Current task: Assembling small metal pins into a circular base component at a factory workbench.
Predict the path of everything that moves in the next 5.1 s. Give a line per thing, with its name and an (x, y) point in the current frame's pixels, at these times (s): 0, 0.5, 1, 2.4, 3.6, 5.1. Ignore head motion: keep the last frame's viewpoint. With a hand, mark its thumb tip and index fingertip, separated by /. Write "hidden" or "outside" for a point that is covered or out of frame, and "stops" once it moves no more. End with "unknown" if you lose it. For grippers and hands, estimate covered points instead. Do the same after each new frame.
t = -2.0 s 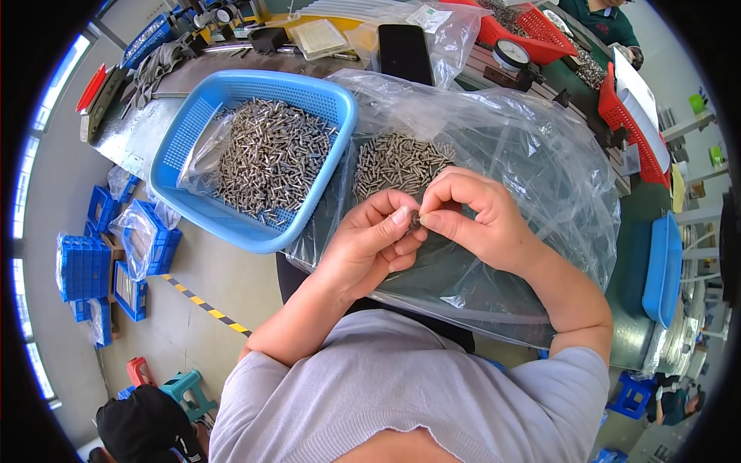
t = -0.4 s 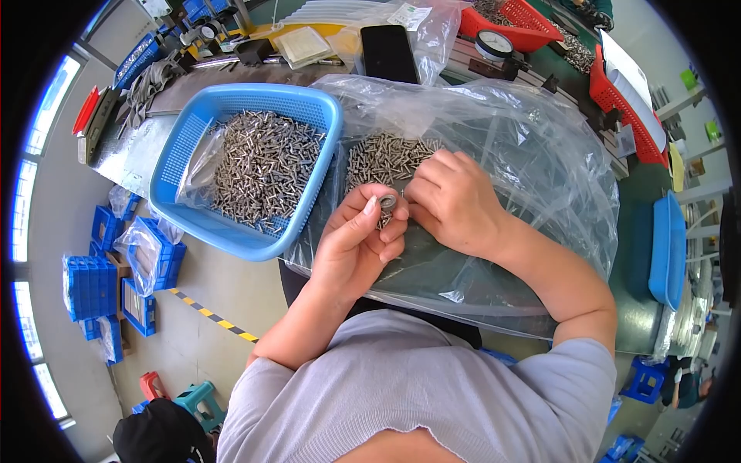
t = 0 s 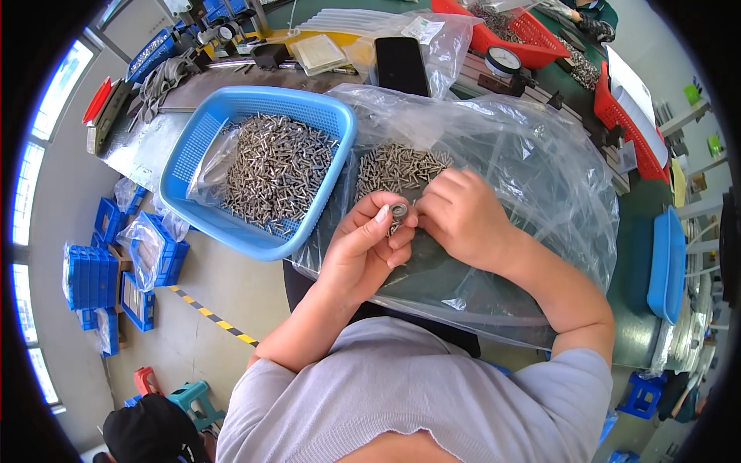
small round metal base: (398, 211) (401, 210) (411, 221) (403, 213) (410, 225) (412, 226)
left hand: (383, 211)/(401, 199) (385, 210)/(399, 200) (395, 214)/(408, 210) (387, 204)/(400, 207) (394, 209)/(409, 215) (401, 214)/(412, 222)
right hand: (426, 220)/(434, 214) (424, 219)/(427, 214) (430, 209)/(429, 206) (437, 220)/(435, 209) (423, 220)/(426, 218) (421, 232)/(416, 213)

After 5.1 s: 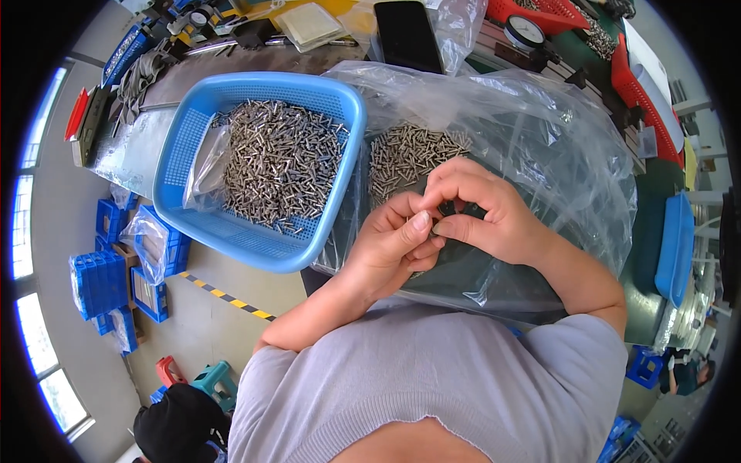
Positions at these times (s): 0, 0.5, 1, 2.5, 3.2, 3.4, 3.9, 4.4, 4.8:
small round metal base: (433, 225) (433, 223) (433, 212) (433, 232) (437, 226) (443, 228) (428, 230) (395, 235) (409, 226)
left hand: (422, 213)/(432, 218) (416, 203)/(434, 214) (416, 199)/(437, 207) (423, 222)/(437, 220) (429, 220)/(435, 217) (437, 222)/(442, 216) (418, 226)/(423, 217) (375, 218)/(402, 221) (391, 209)/(417, 210)
right hand: (442, 229)/(437, 210) (450, 219)/(447, 207) (677, 109)/(645, 109) (468, 184)/(462, 169) (466, 131)/(452, 115) (449, 124)/(434, 110) (476, 160)/(466, 144) (460, 182)/(459, 172) (457, 180)/(462, 174)

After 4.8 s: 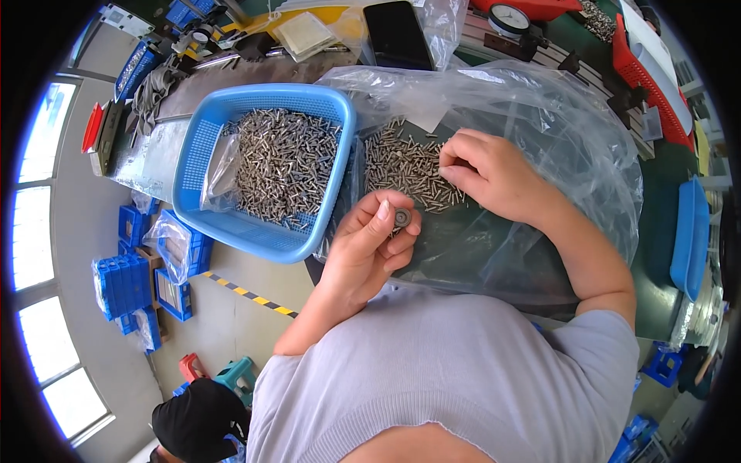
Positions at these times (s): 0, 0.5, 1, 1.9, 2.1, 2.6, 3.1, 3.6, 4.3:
small round metal base: (401, 218) (418, 216) (420, 221) (415, 212) (414, 215) (417, 217) (417, 219) (420, 217) (413, 212)
small metal pin: (440, 170) (421, 215) (420, 224) hidden hidden hidden hidden hidden hidden
small metal pin: hidden hidden hidden (461, 176) (479, 189) (465, 195) (419, 218) (422, 212) hidden
left hand: (382, 202)/(408, 202) (403, 198)/(419, 206) (408, 201)/(419, 214) (396, 202)/(417, 205) (397, 205)/(414, 210) (401, 209)/(416, 209) (401, 210)/(416, 210) (400, 206)/(419, 206) (396, 207)/(416, 202)
right hand: (450, 171)/(455, 165) (437, 211)/(442, 204) (432, 224)/(443, 212) (477, 178)/(473, 166) (490, 187)/(485, 176) (480, 196)/(483, 189) (434, 218)/(435, 211) (431, 220)/(430, 202) (468, 177)/(462, 165)

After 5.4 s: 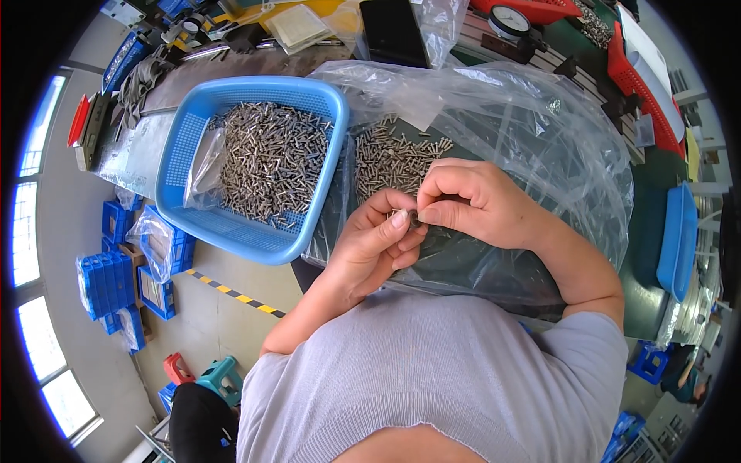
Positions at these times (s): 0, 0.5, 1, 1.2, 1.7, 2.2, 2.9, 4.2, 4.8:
small metal pin: hidden hidden hidden (442, 181) (419, 207) (414, 218) (414, 214) hidden hidden
right hand: (427, 215)/(433, 209) (420, 217)/(421, 202) (465, 185)/(460, 175) (455, 184)/(451, 173) (432, 204)/(437, 191) (425, 219)/(427, 206) (425, 222)/(422, 205) (459, 194)/(462, 191) (427, 213)/(421, 210)

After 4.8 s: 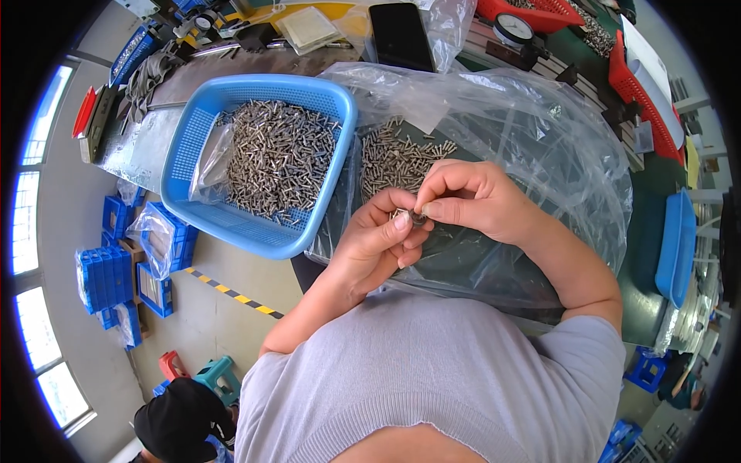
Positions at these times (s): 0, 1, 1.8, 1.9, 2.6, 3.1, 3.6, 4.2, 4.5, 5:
left hand: (403, 213)/(416, 206) (401, 202)/(419, 204) (398, 204)/(415, 201) (398, 204)/(415, 201) (398, 205)/(419, 206) (402, 209)/(422, 211) (394, 200)/(414, 204) (394, 199)/(414, 203) (399, 203)/(416, 204) (407, 207)/(419, 210)
right hand: (431, 213)/(424, 210) (434, 213)/(431, 200) (458, 194)/(463, 192) (459, 193)/(464, 191) (430, 212)/(423, 206) (430, 223)/(429, 207) (463, 202)/(461, 191) (456, 200)/(459, 196) (448, 210)/(448, 203) (441, 219)/(442, 210)

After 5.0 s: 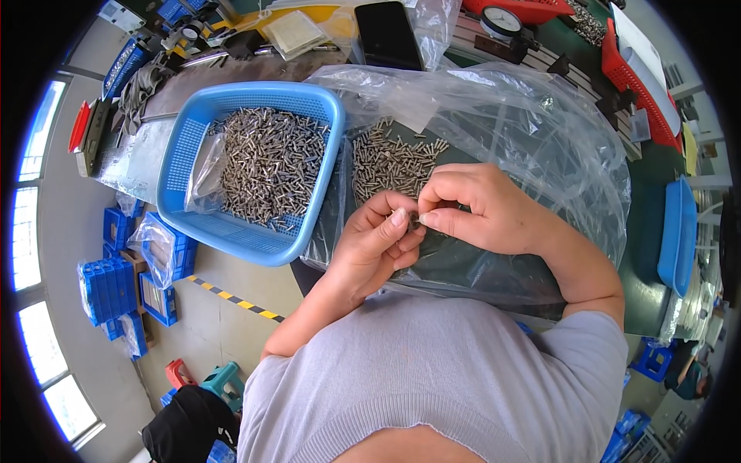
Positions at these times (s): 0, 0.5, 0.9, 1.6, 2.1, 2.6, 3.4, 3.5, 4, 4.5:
small round metal base: (413, 220) (411, 221) (409, 222) (402, 210) (402, 210) (404, 211) (405, 216) (403, 215) (405, 213) hidden
left hand: (399, 209)/(413, 211) (399, 211)/(414, 212) (395, 211)/(415, 212) (385, 202)/(411, 196) (384, 201)/(409, 195) (388, 204)/(407, 199) stops
right hand: (434, 219)/(435, 210) (423, 218)/(424, 203) (422, 220)/(425, 205) (449, 197)/(444, 187) (444, 195)/(443, 185) (437, 190)/(435, 184) (418, 213)/(414, 207) (416, 215)/(410, 206) (430, 211)/(428, 197) (449, 193)/(445, 184)

